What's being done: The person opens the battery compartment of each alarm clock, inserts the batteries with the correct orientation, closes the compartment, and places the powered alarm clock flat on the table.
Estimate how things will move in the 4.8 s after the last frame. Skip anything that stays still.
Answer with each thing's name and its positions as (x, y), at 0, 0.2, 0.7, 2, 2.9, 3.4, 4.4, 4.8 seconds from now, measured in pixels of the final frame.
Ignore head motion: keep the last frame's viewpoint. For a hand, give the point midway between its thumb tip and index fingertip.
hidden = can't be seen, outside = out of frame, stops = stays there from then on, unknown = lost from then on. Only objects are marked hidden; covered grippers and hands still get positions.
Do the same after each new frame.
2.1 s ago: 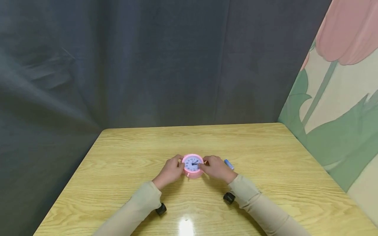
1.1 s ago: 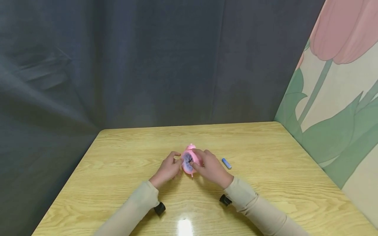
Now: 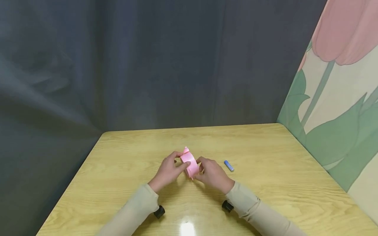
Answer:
white battery cover: hidden hidden hidden (188, 172) (185, 172) (185, 171) (193, 162) (213, 154)
left hand: (191, 159) (189, 159) (185, 158) (185, 169) (185, 170) (185, 171) (185, 168) (185, 167)
right hand: (199, 172) (199, 174) (195, 173) (195, 171) (196, 172) (197, 173) (199, 163) (217, 154)

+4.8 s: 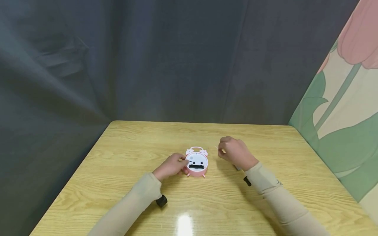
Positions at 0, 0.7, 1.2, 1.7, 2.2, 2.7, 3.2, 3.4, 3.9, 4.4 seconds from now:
blue battery: (236, 164) (236, 164) (236, 164) (237, 166) (230, 164) (215, 155) (198, 159) hidden hidden hidden
white battery cover: (222, 151) (236, 155) hidden hidden hidden hidden (241, 158) stops
right hand: (226, 152) (245, 157) (243, 159) (242, 168) (235, 166) (217, 156) (200, 161) (201, 164) stops

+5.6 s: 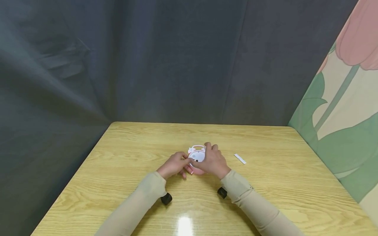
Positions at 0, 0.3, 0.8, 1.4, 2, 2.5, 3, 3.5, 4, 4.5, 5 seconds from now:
right hand: (203, 154) (203, 153) (204, 153) (205, 156) (206, 156) (207, 155) (228, 153) (247, 160) (246, 160) (242, 159) (243, 158)

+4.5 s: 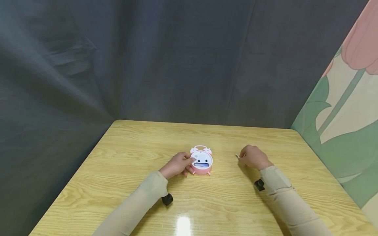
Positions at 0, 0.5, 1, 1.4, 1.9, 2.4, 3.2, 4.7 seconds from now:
white battery cover: (238, 157) (237, 156) (216, 156) (202, 164) (199, 165) (198, 164) (201, 164) (201, 162)
right hand: (244, 161) (245, 160) (224, 158) (212, 166) (210, 166) (209, 166) (210, 155) (211, 161)

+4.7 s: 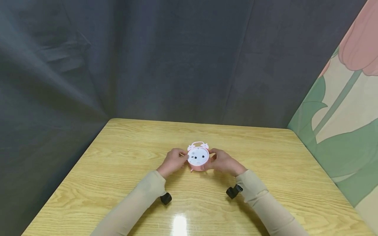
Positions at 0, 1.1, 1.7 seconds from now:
right hand: (208, 161) (198, 158) (201, 160)

